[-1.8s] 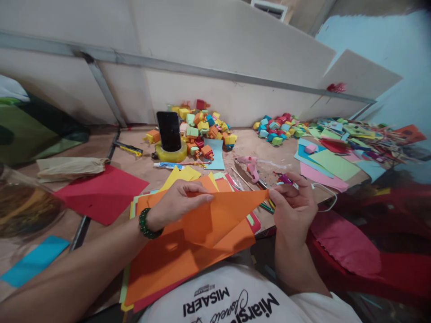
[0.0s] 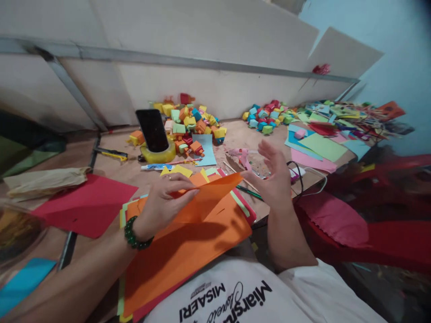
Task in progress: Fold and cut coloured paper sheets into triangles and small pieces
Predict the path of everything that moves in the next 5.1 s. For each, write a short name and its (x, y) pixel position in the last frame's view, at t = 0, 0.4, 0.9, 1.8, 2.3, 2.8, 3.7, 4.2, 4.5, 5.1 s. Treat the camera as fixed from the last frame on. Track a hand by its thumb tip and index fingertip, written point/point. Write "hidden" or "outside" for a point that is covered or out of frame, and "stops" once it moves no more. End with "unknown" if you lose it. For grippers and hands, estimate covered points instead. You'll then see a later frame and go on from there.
orange paper sheet: (201, 199) (209, 204) (211, 204) (205, 210) (198, 216) (214, 210) (214, 232) (216, 235) (217, 234) (211, 240)
left hand: (198, 190)/(197, 198) (203, 192)/(197, 201) (206, 193)/(199, 202) (199, 193)/(192, 202) (203, 201)/(192, 209) (213, 216)/(209, 213) (211, 250)/(209, 223) (210, 250)/(209, 225) (209, 253)/(205, 229) (208, 273)/(202, 231)
right hand: (236, 176)/(249, 151) (243, 177)/(251, 160) (248, 175)/(257, 159) (254, 176)/(255, 157) (214, 198)/(206, 186) (213, 193)/(207, 185) (213, 220)/(214, 186) (240, 205)/(243, 180) (247, 203)/(247, 182) (240, 218)/(226, 219)

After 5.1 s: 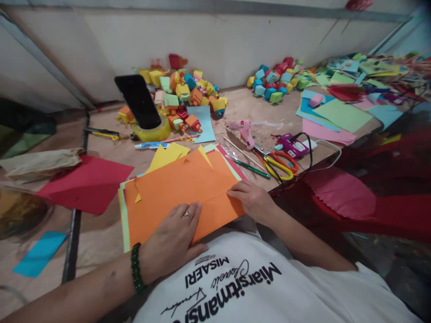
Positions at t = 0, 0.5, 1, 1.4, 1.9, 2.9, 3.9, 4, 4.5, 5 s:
orange paper sheet: (209, 215) (207, 219) (203, 221) (206, 219) (206, 217) (191, 188) (198, 201) (198, 202) (193, 189) (197, 190)
left hand: (206, 244)/(200, 207) (215, 245)/(202, 206) (203, 243)/(194, 208) (200, 242)/(192, 210) (195, 241)/(187, 212) (179, 199)/(171, 186) (169, 215)/(191, 206) (168, 212)/(189, 205) (180, 190)/(174, 196) (183, 191)/(180, 182)
right hand: (239, 195)/(225, 196) (218, 197)/(214, 199) (213, 197)/(216, 189) (240, 186)/(241, 181) (249, 178)/(244, 176) (211, 196)/(214, 175) (218, 217)/(205, 203) (215, 217)/(208, 206) (216, 193)/(216, 175) (217, 193)/(216, 172)

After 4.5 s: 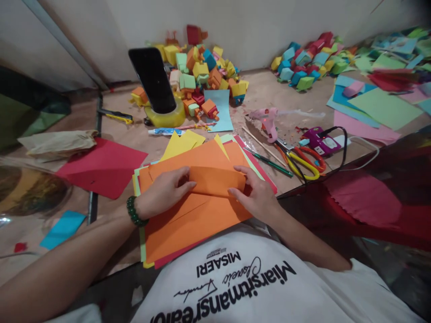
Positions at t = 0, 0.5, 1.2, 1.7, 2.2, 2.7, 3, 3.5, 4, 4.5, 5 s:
orange paper sheet: (209, 181) (213, 182) (210, 181) (215, 184) (219, 183) (208, 183) (208, 182) (215, 183) (207, 188) (211, 183) (213, 181)
left hand: (196, 182)/(188, 186) (199, 183)/(194, 172) (197, 185)/(197, 167) (196, 188)/(203, 176) (192, 189)/(203, 190) (193, 198)/(199, 198) (193, 197)/(197, 200) (186, 198)/(196, 201) (181, 205)/(195, 202) (190, 204)/(198, 197) (208, 204)/(201, 200)
right hand: (232, 187)/(233, 168) (233, 187)/(234, 164) (232, 189)/(233, 167) (231, 189)/(231, 167) (233, 188)/(229, 170) (222, 202)/(208, 198) (226, 207)/(221, 205) (257, 204)/(251, 212) (222, 205)/(220, 205) (238, 201)/(229, 200) (274, 184)/(263, 185)

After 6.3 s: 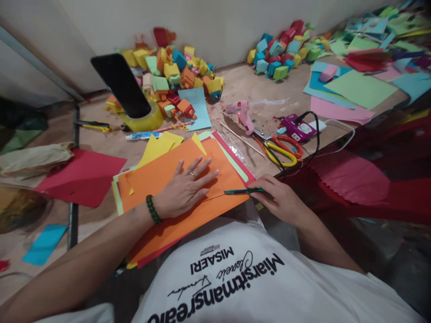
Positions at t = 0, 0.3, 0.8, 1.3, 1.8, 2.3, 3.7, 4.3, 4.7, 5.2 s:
orange paper sheet: (201, 179) (199, 181) (197, 183) (195, 184) (191, 188) (187, 190) (194, 185) (142, 164) (107, 182) (118, 192)
orange paper sheet: (162, 173) (162, 173) (162, 173) (162, 173) (162, 173) (162, 173) (162, 173) (162, 173) (173, 179) (178, 178)
green craft knife: (242, 191) (238, 194) (235, 196) (230, 200) (225, 202) (213, 207) (235, 155) (247, 161) stops
right hand: (254, 192)/(247, 190) (252, 194)/(245, 193) (251, 196)/(244, 195) (246, 201)/(239, 200) (240, 204)/(234, 202) (231, 208)/(225, 206) (241, 164)/(235, 161) (209, 169)/(204, 162) (195, 169)/(200, 150) (191, 164)/(184, 138)

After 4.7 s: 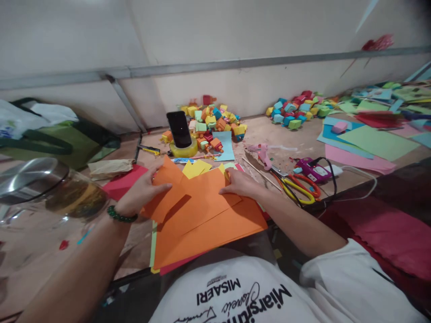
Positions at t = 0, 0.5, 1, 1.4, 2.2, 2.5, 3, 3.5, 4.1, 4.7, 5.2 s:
orange paper sheet: (165, 188) (170, 196) (173, 196) (176, 195) (200, 179) stops
orange paper sheet: (201, 197) (205, 197) (207, 194) (218, 156) (214, 209) (217, 210) (214, 210) (213, 211) (233, 219) (216, 219) (214, 197)
left hand: (176, 183)/(166, 165) (179, 190)/(173, 172) (179, 194)/(180, 177) (183, 191)/(177, 170) (202, 221)/(208, 225) (208, 225)/(213, 228) (206, 215)/(199, 216) (206, 215)/(199, 220) (202, 202)/(196, 185) (215, 201)/(212, 204) (206, 186)/(203, 189)
right hand: (219, 192)/(225, 176) (217, 187)/(214, 165) (216, 185)/(215, 175) (236, 155)/(238, 143) (237, 229)/(230, 218) (240, 217)/(234, 219) (234, 204)/(235, 199) (219, 208)/(229, 196) (244, 213)/(248, 206) (218, 207)/(229, 207) (240, 190)/(233, 171)

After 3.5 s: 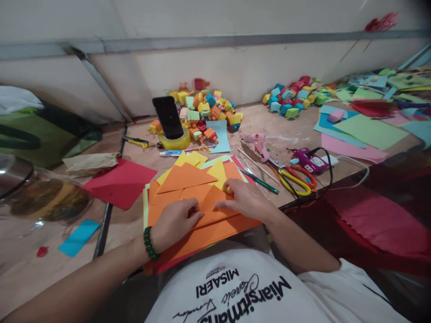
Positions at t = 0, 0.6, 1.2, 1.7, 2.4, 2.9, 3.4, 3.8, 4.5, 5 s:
orange paper sheet: (209, 206) (230, 217) (211, 218) (207, 194) (212, 203) (212, 202) (209, 202) (207, 206) stops
left hand: (201, 212)/(194, 217) (196, 200)/(190, 181) (211, 199)/(208, 202) (200, 183)/(197, 185) (204, 188)/(200, 190) (205, 187)/(195, 195) (205, 190)/(196, 193) (203, 191)/(195, 195) (199, 189)/(193, 194) (198, 190)/(192, 194)
right hand: (215, 203)/(225, 190) (242, 210)/(246, 201) (214, 204)/(226, 204) (239, 187)/(230, 165) (223, 185)/(228, 178) (244, 174)/(249, 177) (249, 176)/(259, 163) (250, 178)/(260, 162) (252, 181)/(263, 165) (260, 182)/(269, 165)

